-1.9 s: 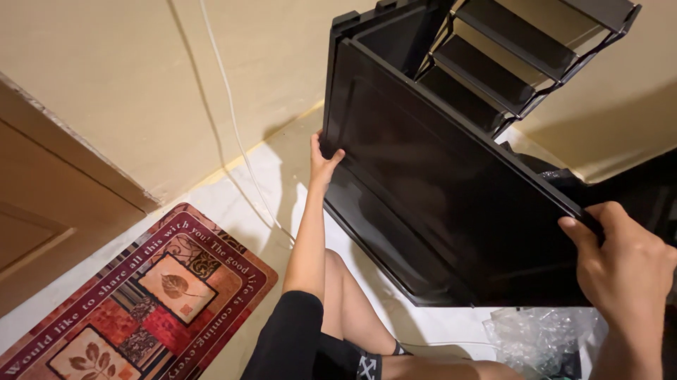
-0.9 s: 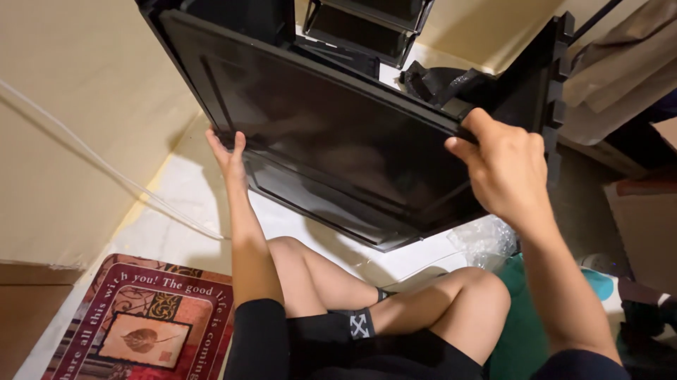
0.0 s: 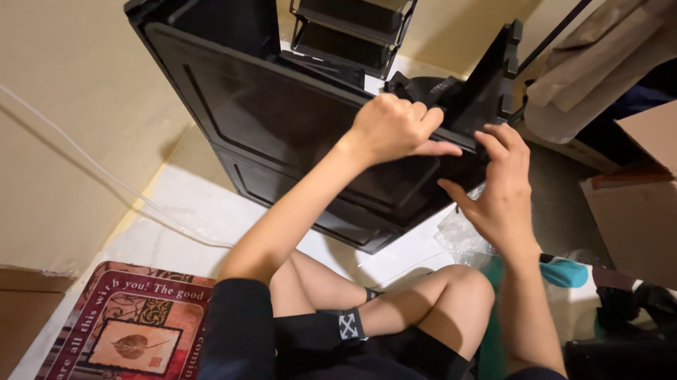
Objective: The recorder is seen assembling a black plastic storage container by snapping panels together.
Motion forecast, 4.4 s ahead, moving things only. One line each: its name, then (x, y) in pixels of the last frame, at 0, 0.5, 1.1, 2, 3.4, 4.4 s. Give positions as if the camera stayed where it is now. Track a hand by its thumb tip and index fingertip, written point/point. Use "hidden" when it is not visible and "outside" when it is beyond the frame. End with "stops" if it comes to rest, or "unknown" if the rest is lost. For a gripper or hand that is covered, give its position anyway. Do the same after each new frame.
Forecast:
black tabbed side panel: (487, 90) (489, 93) (495, 94) (500, 94) (493, 103) (483, 88)
left hand: (455, 148)/(415, 123) (449, 141)/(401, 115) (455, 138)/(410, 113) (459, 129)/(411, 105) (457, 164)/(415, 136) (455, 164)/(427, 135)
right hand: (447, 182)/(482, 133) (458, 186)/(497, 134) (460, 190)/(502, 140) (465, 190)/(504, 141) (465, 167)/(490, 146) (473, 172)/(489, 158)

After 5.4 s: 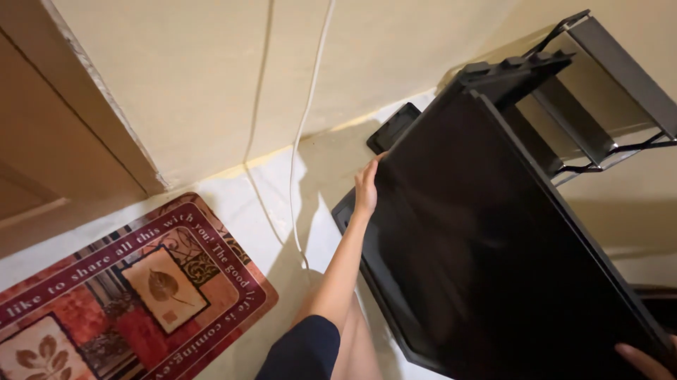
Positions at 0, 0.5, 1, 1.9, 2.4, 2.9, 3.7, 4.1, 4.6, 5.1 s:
large glossy black plastic panel: (492, 248) (493, 240) (487, 236) (483, 235) (552, 252) (538, 257) (528, 255) (528, 248) stops
left hand: (373, 160)/(386, 154) (376, 162)/(386, 154) (377, 163)/(385, 154) (382, 171)/(369, 155) outside outside/(650, 375) outside/(636, 362) (675, 366)/(633, 362) (676, 368)/(634, 366) outside/(639, 355)

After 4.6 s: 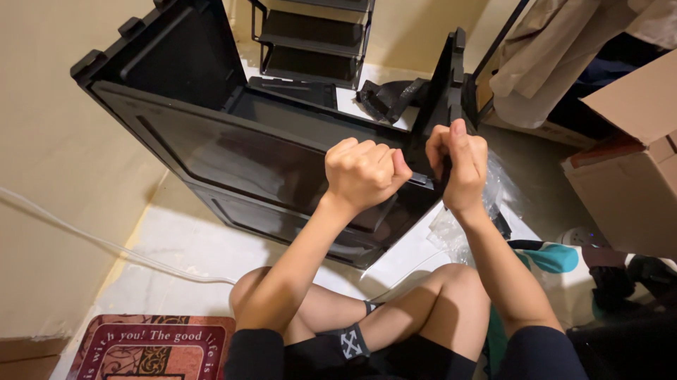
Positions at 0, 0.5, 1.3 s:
left hand: (399, 151)/(382, 173) (400, 144)/(380, 162) (377, 120)/(364, 139)
right hand: (462, 123)/(437, 168) (481, 144)/(452, 141) (451, 172)/(464, 140)

